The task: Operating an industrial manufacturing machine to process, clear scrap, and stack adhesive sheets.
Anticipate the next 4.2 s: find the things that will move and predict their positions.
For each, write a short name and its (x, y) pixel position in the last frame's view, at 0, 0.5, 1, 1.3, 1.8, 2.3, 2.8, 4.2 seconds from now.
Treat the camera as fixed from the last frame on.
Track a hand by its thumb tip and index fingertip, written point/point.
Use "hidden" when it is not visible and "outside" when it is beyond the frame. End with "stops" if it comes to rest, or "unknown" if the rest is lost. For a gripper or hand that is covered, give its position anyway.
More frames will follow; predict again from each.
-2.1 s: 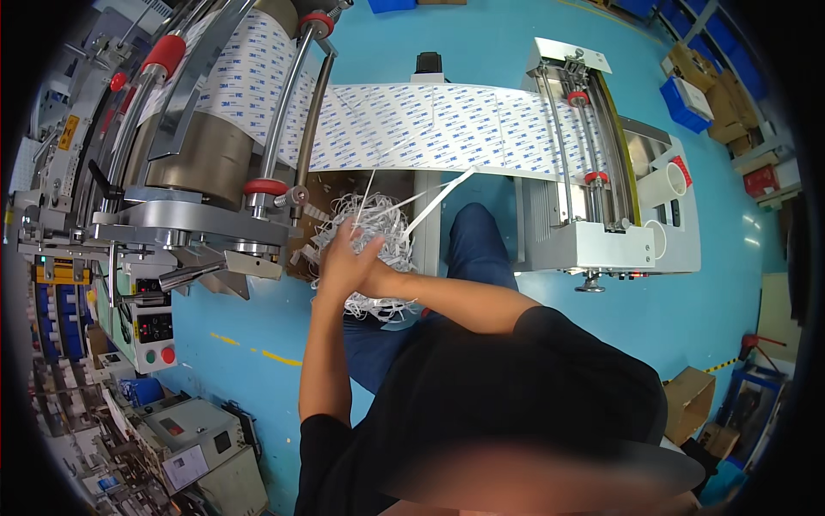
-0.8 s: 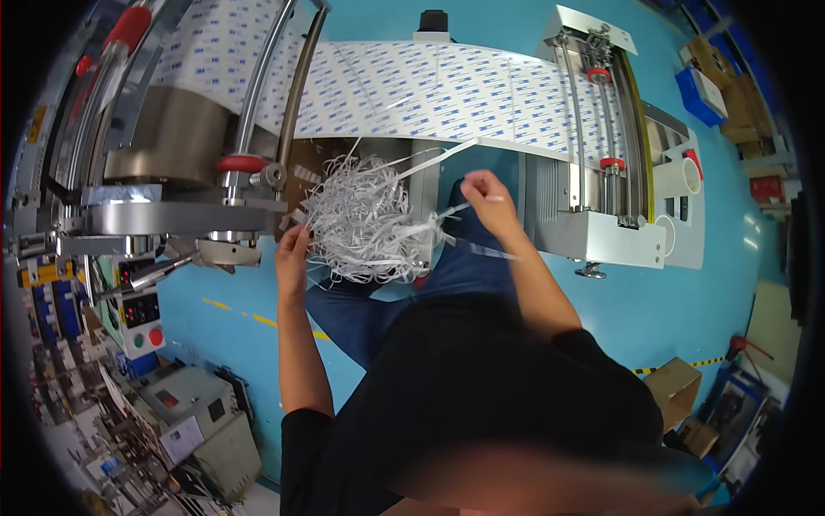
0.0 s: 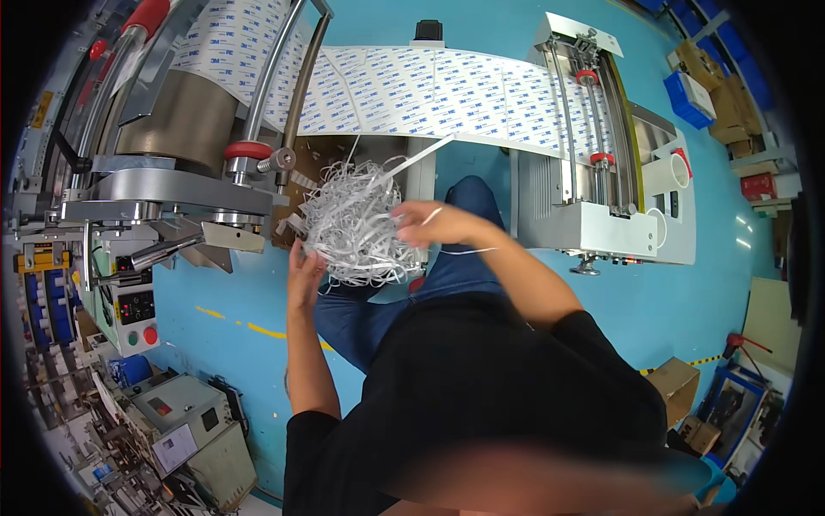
single white adhesive sheet with blue logos: hidden hidden hidden hidden hidden (650, 166) (621, 167) (547, 104)
left hand: (312, 252)/(303, 238) (332, 294)/(297, 282) (403, 230)/(394, 216) (380, 237)/(375, 231) (393, 231)/(392, 228) (288, 239)/(281, 222) (258, 249)/(246, 245) (550, 135)/(545, 115)
right hand: (401, 236)/(394, 222) (373, 226)/(378, 204) (403, 241)/(400, 191) (450, 253)/(437, 191) (446, 249)/(441, 198) (685, 174)/(682, 166) (625, 197)/(633, 194) (606, 214)/(613, 206)

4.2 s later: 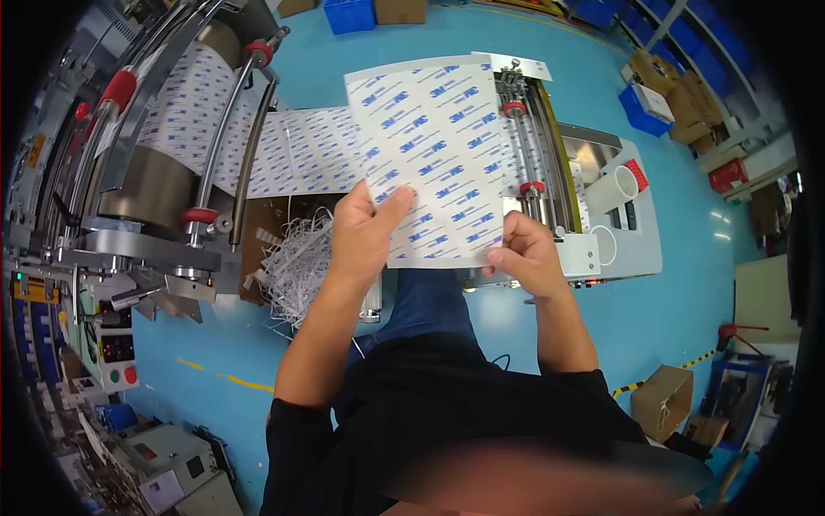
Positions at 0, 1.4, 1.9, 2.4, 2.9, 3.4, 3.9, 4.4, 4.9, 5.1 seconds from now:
single white adhesive sheet with blue logos: (429, 161) (622, 159) hidden hidden hidden hidden hidden hidden hidden hidden
left hand: (408, 189)/(413, 173) (435, 207)/(440, 193) (408, 226)/(409, 210) (380, 272)/(372, 224) (327, 241)/(346, 246) (329, 300)/(347, 296) (343, 310)/(353, 311) (282, 369)/(287, 360) (257, 484)/(262, 481) (228, 474)/(234, 471)
right hand: (493, 249)/(501, 240) (641, 189)/(663, 174) (622, 199)/(610, 152) (466, 328)/(374, 218) (434, 330)/(339, 256) (350, 304)/(343, 307) (322, 292)/(343, 305) (261, 313)/(274, 306) (273, 335)/(287, 331) (242, 368)/(257, 368)

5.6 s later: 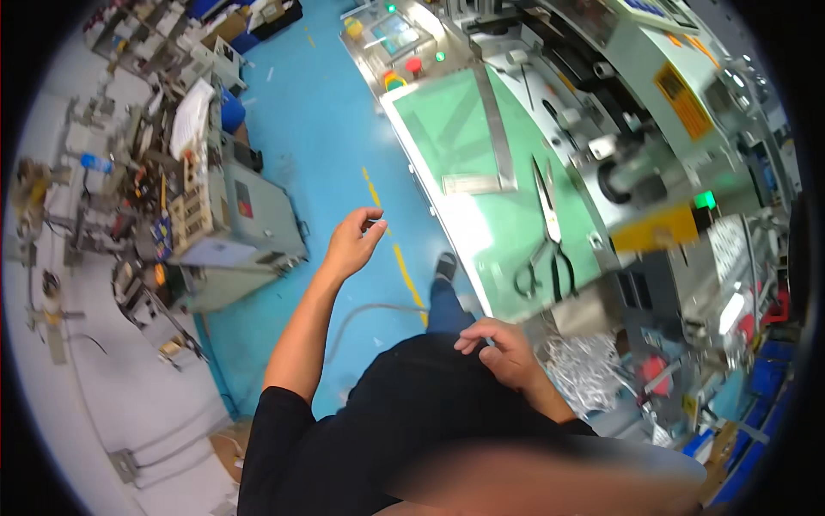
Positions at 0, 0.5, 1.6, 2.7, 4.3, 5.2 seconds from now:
left hand: (385, 224)/(379, 213) (344, 102)/(346, 94) (367, 51)/(362, 44) (379, 51)/(375, 44) (374, 246)/(368, 240) (485, 416)/(483, 408)
right hand: (478, 349)/(464, 335) (450, 225)/(448, 224) (492, 228)/(470, 239) (490, 226)/(469, 238) (421, 290)/(422, 289) (400, 515)/(397, 509)

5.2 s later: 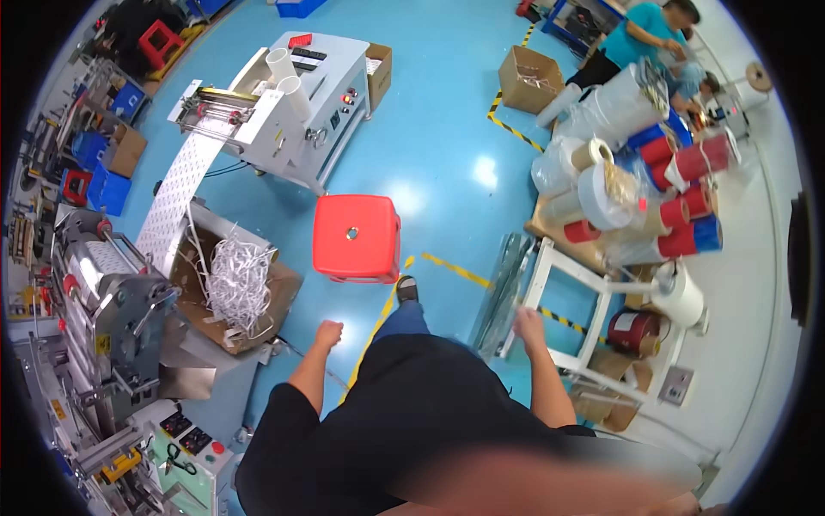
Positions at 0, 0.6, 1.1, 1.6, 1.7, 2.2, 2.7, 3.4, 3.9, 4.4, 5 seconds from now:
red plastic stool: (356, 237) (355, 238) (355, 233) (358, 239) (358, 239) (358, 239) (358, 239) (351, 218) (380, 137) (357, 103) (357, 103)
thin dark hand tool: hidden (320, 96) (329, 97) (370, 113) (389, 122) (262, 290) (183, 470) hidden hidden hidden hidden
left hand: (343, 327)/(341, 332) (343, 268)/(335, 276) (359, 242)/(346, 259) (411, 173)/(405, 187) (393, 136)/(386, 148) (271, 386)/(278, 386) (183, 471)/(189, 488) (361, 235)/(342, 265) (385, 185)/(357, 193) (372, 143)/(369, 149) (351, 184)/(350, 187)
right hand: (515, 311)/(511, 318) (533, 135)/(537, 141) (336, 91)/(327, 86) (369, 98)/(368, 100) (387, 106)/(385, 111) (343, 170)/(331, 169) (388, 201)/(387, 197) (475, 151)/(474, 148) (441, 99)/(442, 101) (329, 97)/(329, 97) (286, 109)/(289, 112)

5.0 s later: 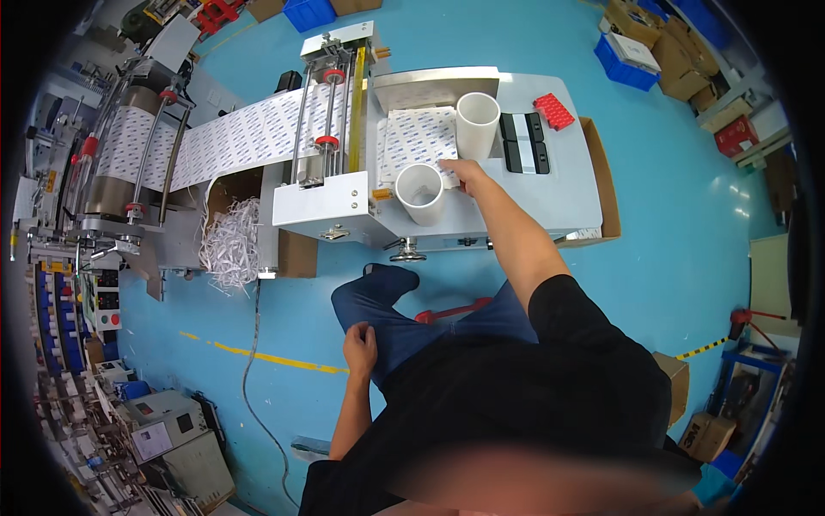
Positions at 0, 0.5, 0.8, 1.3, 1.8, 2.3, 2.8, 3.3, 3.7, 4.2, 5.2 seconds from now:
left hand: (370, 328)/(367, 326) (460, 211)/(449, 179) (456, 198)/(441, 166) stops
right hand: (438, 164)/(443, 167) (444, 163)/(446, 166) (448, 158)/(448, 165) (439, 164)/(439, 164) (447, 155)/(443, 162) (440, 156)/(436, 160) (444, 148)/(438, 155) (447, 149)/(438, 155) (441, 152)/(436, 155) (440, 156)/(437, 159) (432, 167)/(427, 162)

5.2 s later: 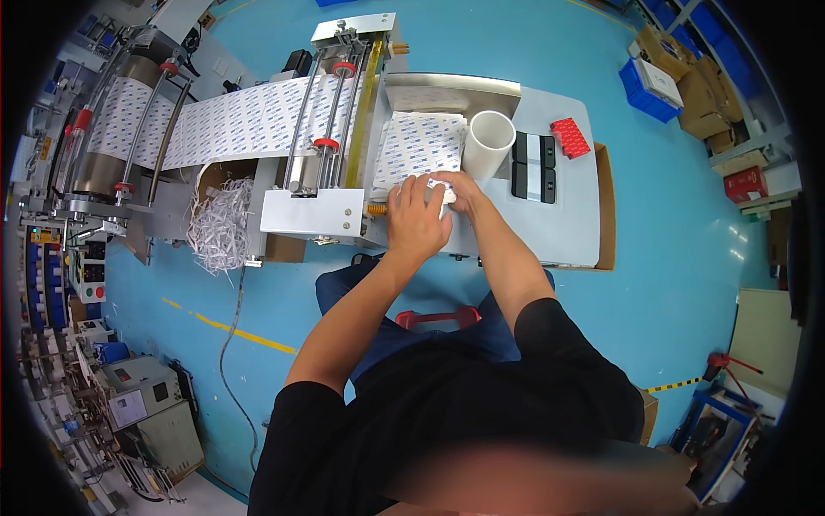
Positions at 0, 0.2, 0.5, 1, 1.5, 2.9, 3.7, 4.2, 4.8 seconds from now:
stack of white adhesive sheets with blue logos: (420, 154) (417, 152) (419, 152) (418, 140) (420, 125) (550, 212) (522, 225) (525, 219) (523, 218)
left hand: (446, 215)/(441, 186) (446, 214)/(441, 185) (446, 215)/(441, 187) (445, 215)/(441, 188) (448, 217)/(439, 181) (522, 239)/(512, 205) (497, 243)/(485, 197) (499, 229)/(485, 192) (491, 222)/(491, 195)
right hand: (432, 176)/(427, 168) (434, 169)/(424, 165) (433, 170)/(426, 166) (435, 171)/(434, 153) (434, 156)/(441, 131) (598, 255)/(601, 222) (549, 241)/(568, 213) (546, 250)/(546, 227) (547, 247)/(542, 235)

